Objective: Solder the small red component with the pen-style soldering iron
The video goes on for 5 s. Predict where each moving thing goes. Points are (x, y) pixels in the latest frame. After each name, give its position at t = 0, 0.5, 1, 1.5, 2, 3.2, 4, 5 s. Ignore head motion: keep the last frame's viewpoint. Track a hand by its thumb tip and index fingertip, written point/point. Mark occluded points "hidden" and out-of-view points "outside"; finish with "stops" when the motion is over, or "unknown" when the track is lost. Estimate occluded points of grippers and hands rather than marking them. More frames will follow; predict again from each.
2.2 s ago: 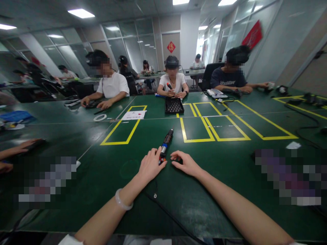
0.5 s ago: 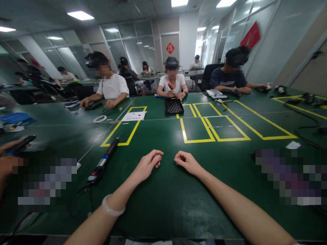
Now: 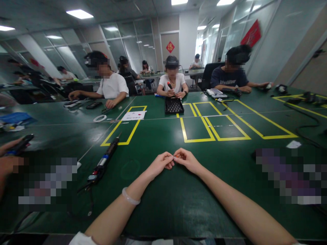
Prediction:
black and blue pen-style soldering iron: (104, 161) (104, 161) (104, 161) (104, 161) (103, 160) (168, 145) (170, 145) (112, 158)
small red component: (173, 158) (174, 160) (173, 158) (173, 159) (172, 160) (174, 156) (172, 158) (181, 160)
left hand: (174, 156)/(174, 160) (175, 161)/(172, 160) (173, 159)/(172, 159) (148, 160)/(148, 152) (101, 179)/(99, 166) (172, 160)/(166, 150) (171, 159)/(167, 147) (110, 173)/(106, 162)

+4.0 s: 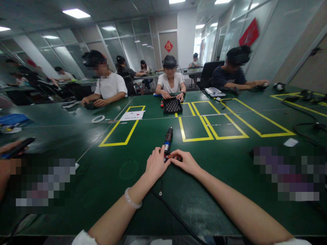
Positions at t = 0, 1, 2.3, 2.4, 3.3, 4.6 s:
black and blue pen-style soldering iron: (168, 145) (110, 159) (99, 162) (99, 162) (99, 162) (102, 160)
small red component: (171, 157) (179, 159) (174, 159) (172, 158) (172, 158) (169, 161)
left hand: (170, 159)/(165, 147) (108, 174)/(104, 162) (168, 155)/(171, 152) (172, 155)/(174, 152) (172, 159)/(172, 157) (105, 176)/(100, 169)

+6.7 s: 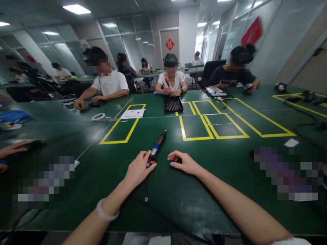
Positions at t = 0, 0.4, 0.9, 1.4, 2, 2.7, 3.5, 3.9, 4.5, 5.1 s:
black and blue pen-style soldering iron: (156, 148) (123, 154) (105, 157) (103, 158) (103, 158) (103, 158) (103, 158) (102, 158) (140, 149) (167, 146)
small red component: (176, 159) (177, 160) (177, 160) (177, 160) (172, 157) (172, 156) (170, 158) stops
left hand: (154, 163)/(151, 152) (120, 170)/(116, 159) (103, 173)/(99, 163) (120, 164)/(119, 161) (174, 153)/(176, 151) (172, 158)/(172, 157) (97, 176)/(85, 163) (101, 177)/(98, 165) (144, 166)/(139, 157) (170, 164)/(165, 154)
right hand: (171, 165)/(168, 158) (171, 165)/(168, 162) (171, 164)/(169, 163) (171, 164)/(169, 162) (173, 158)/(172, 157) stops

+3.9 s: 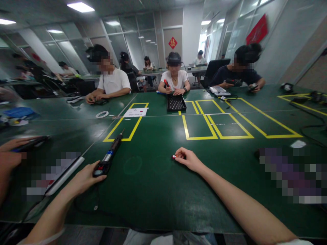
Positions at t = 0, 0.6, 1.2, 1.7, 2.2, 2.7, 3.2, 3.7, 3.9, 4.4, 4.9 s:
black and blue pen-style soldering iron: (108, 155) (146, 147) (172, 144) (172, 144) (169, 145) (131, 152) (110, 154) stops
small red component: (173, 157) (174, 157) (173, 157) (173, 156) (180, 158) (182, 158) (182, 158) (182, 159) (182, 158) (175, 155) (177, 155)
left hand: (105, 173)/(102, 162) (147, 163)/(142, 155) (173, 162)/(168, 152) (172, 162)/(169, 147) (167, 160)/(164, 147) (125, 168)/(123, 156) (103, 169)/(101, 158) (113, 163)/(110, 160) (148, 156)/(150, 155) (177, 151)/(178, 150) (178, 156)/(177, 154)
right hand: (175, 159)/(176, 157) (175, 159)/(176, 156) (176, 158)/(176, 157) (175, 160)/(175, 157) (175, 162)/(173, 157) (176, 161)/(174, 158) (176, 161)/(174, 159) (176, 161)/(174, 160) (176, 160)/(174, 159) (177, 157)/(177, 155) (178, 152)/(178, 153)

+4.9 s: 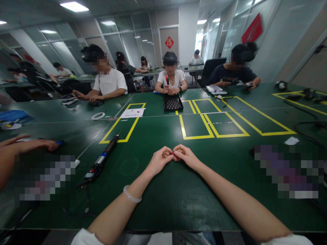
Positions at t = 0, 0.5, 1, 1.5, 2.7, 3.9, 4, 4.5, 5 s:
black and blue pen-style soldering iron: (102, 157) (102, 157) (102, 157) (102, 157) (162, 143) (165, 145) (161, 147) (122, 154) (109, 155)
left hand: (175, 156)/(173, 154) (173, 155)/(172, 154) (150, 156)/(149, 144) (100, 173)/(96, 162) (167, 159)/(160, 149) (166, 159)/(161, 146) (161, 160)/(157, 147) (122, 166)/(116, 156) (111, 169)/(106, 162)
right hand: (174, 152)/(174, 152) (173, 156)/(173, 152) (173, 156)/(172, 155) (172, 157)/(173, 155) (173, 156)/(174, 154) (172, 160)/(170, 152) (172, 160)/(170, 152) (173, 160)/(170, 157) (173, 160)/(170, 159)

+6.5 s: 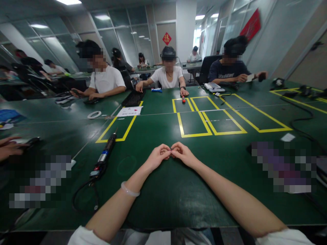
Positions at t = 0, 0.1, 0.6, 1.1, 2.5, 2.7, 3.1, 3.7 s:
black and blue pen-style soldering iron: (103, 157) (103, 157) (103, 157) (103, 157) (163, 143) stops
left hand: (172, 152)/(171, 152) (172, 153)/(171, 151) (169, 154)/(169, 149) (112, 165)/(101, 151) (167, 162)/(161, 153) (171, 161)/(165, 153) (172, 162)/(164, 151) (170, 155)/(164, 145)

